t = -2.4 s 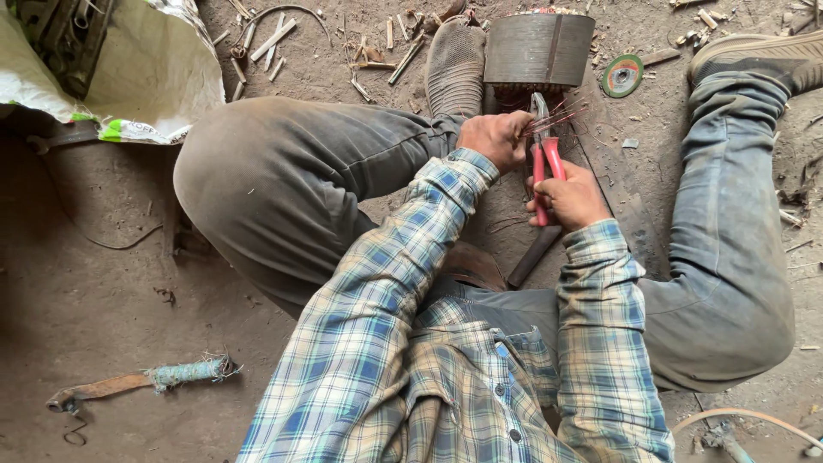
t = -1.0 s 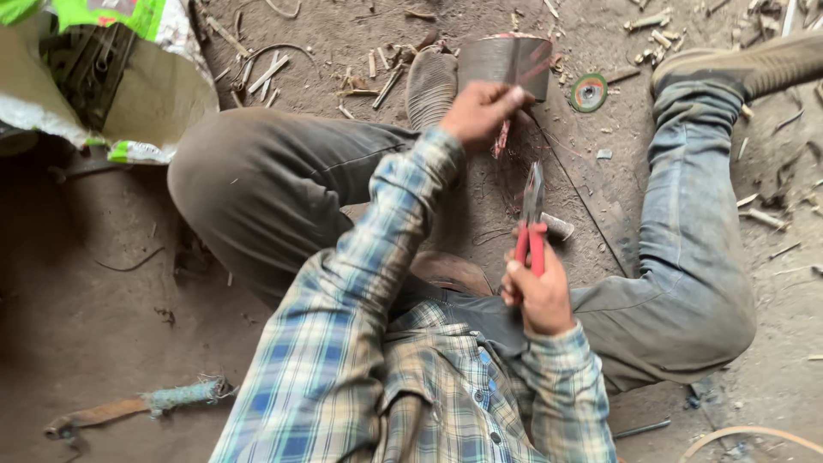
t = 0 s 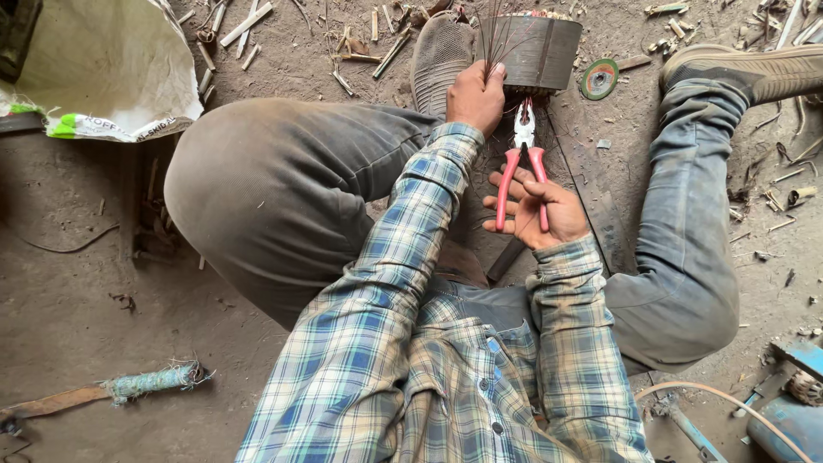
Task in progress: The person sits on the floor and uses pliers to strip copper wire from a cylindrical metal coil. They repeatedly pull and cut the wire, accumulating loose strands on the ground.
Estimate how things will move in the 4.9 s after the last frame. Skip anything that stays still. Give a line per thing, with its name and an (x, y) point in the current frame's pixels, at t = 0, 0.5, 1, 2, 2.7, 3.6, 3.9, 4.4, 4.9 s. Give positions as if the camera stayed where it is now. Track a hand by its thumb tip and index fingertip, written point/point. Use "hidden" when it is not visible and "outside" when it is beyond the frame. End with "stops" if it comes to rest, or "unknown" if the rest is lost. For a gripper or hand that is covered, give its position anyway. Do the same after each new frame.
red-handled pliers: (522, 161) (517, 160) (516, 156) (498, 158) (491, 178) (578, 162) (590, 179) (619, 219) (669, 290)
bunch of long copper wire strands: (491, 46) (492, 39) (555, 31) (587, 48) outside outside outside (795, 95) (787, 94)
left hand: (501, 65)/(497, 76) (502, 57)/(497, 68) (537, 34)/(539, 29) (571, 31)/(583, 27) outside outside outside/(785, 33) outside (815, 120)/(809, 138)
right hand: (531, 178)/(504, 162) (522, 175)/(505, 157) (523, 173)/(508, 153) (490, 189)/(493, 178) (495, 219)/(488, 180) (584, 160)/(611, 143) (796, 137)/(741, 71) (694, 140)/(653, 115) (725, 177)/(715, 165)

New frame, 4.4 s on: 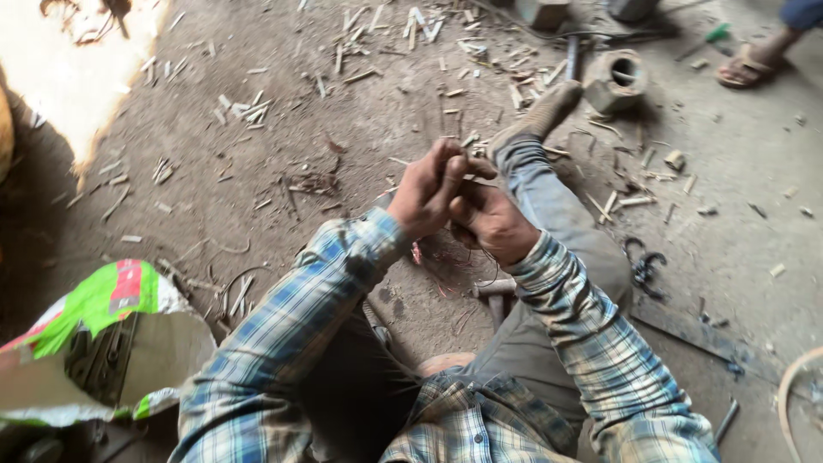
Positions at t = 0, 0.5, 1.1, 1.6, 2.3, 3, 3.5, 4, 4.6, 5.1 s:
bunch of long copper wire strands: (460, 159) (448, 171) (470, 196) hidden hidden (503, 129) (515, 150) (527, 171) (507, 181) (501, 186)
left hand: (462, 159)/(470, 158) (458, 166)/(481, 169) (445, 209)/(454, 183) (477, 151)/(501, 140) (483, 133)/(493, 117) (501, 148)/(499, 168) (514, 150)/(487, 182) (529, 189)/(503, 181) (505, 188)/(497, 194) (494, 193)/(482, 187)
right hand: (453, 199)/(439, 201) (467, 205)/(470, 202) (472, 204)/(478, 207) (490, 133)/(487, 141) (509, 129)/(505, 125) (515, 130)/(506, 118) (543, 118)/(515, 124) (585, 114)/(555, 125) (572, 121)/(541, 137) (551, 130)/(524, 139)

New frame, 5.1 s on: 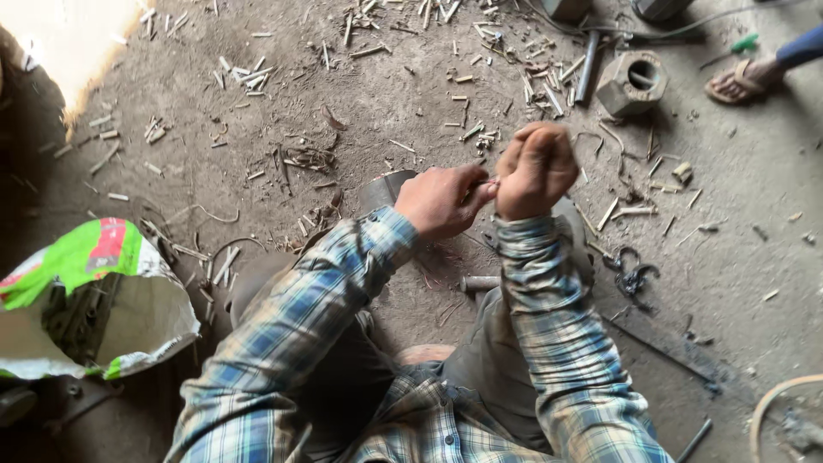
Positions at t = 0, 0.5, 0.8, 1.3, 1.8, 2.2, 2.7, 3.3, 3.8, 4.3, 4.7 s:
bunch of long copper wire strands: (492, 183) (674, 338) (608, 405) (607, 409) hidden hidden hidden hidden hidden hidden hidden
left hand: (488, 189)/(477, 181) (404, 183)/(416, 158) (408, 216)/(417, 196) (435, 206)/(442, 189) (378, 189)/(375, 186) (408, 232)/(403, 236) (419, 229)/(409, 230) (419, 230)/(411, 231) (413, 231)/(405, 231) stops
right hand: (552, 128)/(524, 135) (701, 328)/(685, 325) (608, 392)/(614, 382) (681, 372)/(696, 363) unknown

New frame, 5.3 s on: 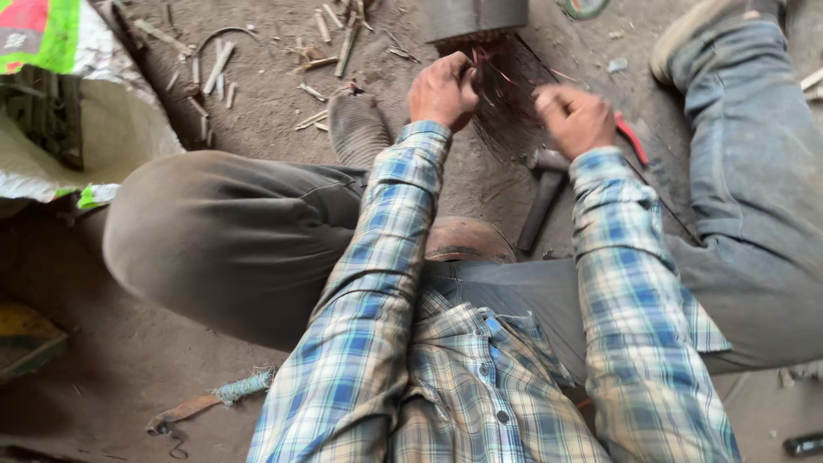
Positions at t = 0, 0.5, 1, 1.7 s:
red-handled pliers: (628, 134) (607, 131) (606, 129) (618, 75)
left hand: (472, 72)/(470, 72) (412, 58)/(417, 74) (421, 66)/(421, 64) (425, 55)/(422, 44)
right hand: (550, 97)/(545, 92) (591, 150)/(597, 145) (599, 138)/(629, 123) (610, 122)/(586, 79)

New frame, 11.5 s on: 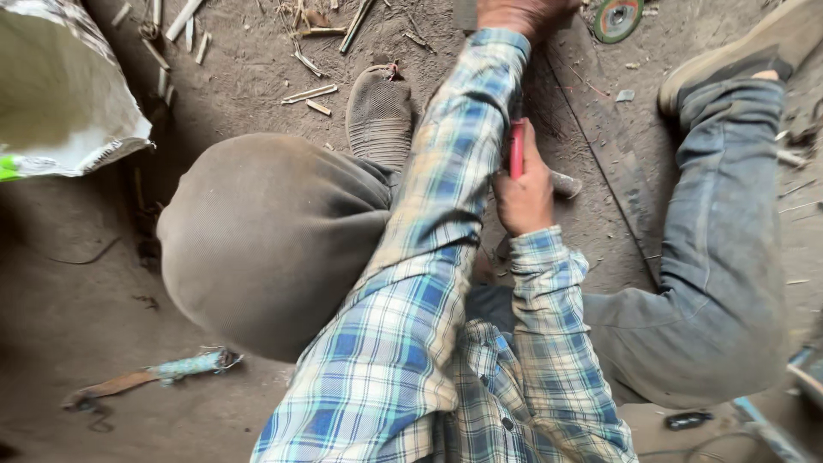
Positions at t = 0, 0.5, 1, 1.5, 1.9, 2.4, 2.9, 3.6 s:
red-handled pliers: (517, 139) (494, 247) (581, 216) (591, 190) (540, 189) (528, 182) (542, 173) (540, 126)
right hand: (501, 174)/(523, 119) (485, 290)/(498, 243) (538, 259)/(567, 207) (549, 226)/(567, 191) (523, 227)/(535, 177) (512, 220)/(517, 174) (527, 211)/(529, 166) (543, 167)/(524, 120)

